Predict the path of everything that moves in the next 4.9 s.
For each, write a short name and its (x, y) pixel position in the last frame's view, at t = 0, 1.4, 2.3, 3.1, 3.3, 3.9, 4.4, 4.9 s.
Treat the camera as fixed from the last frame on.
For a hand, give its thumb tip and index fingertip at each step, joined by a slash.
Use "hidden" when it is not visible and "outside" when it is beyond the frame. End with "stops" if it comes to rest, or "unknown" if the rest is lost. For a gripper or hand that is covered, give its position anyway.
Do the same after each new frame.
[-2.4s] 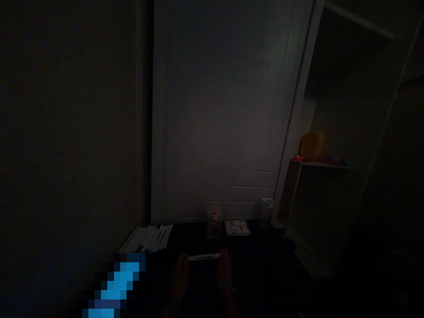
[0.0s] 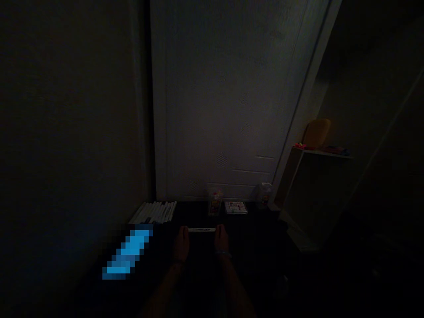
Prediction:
white marker pen: (202, 230) (203, 230) (203, 231) (212, 229) (214, 228) (214, 221) (201, 233) (199, 230)
left hand: (187, 229)/(189, 229) (189, 231)/(192, 231) (190, 230)/(192, 232) (200, 235)/(201, 236) (205, 239)/(206, 237) (198, 231)/(200, 230) (195, 230)/(194, 227) (190, 229)/(189, 229)
right hand: (218, 227)/(215, 230) (219, 227)/(215, 228) (219, 227)/(215, 228) (225, 225)/(222, 224) (215, 228)/(213, 231) (215, 231)/(213, 227) (206, 241)/(204, 237) (215, 229)/(212, 228)

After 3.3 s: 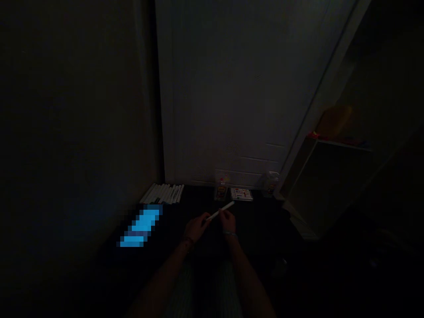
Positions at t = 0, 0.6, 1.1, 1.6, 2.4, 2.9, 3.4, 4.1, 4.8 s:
white marker pen: (221, 210) (220, 204) (208, 214) stops
left hand: (212, 220)/(212, 218) (205, 212)/(207, 212) (202, 211)/(201, 208) (197, 210)/(197, 210) stops
right hand: (222, 210)/(219, 213) (221, 213)/(219, 210) (212, 221)/(210, 218) (221, 211)/(219, 211) (224, 210)/(221, 214) (224, 210)/(220, 213) stops

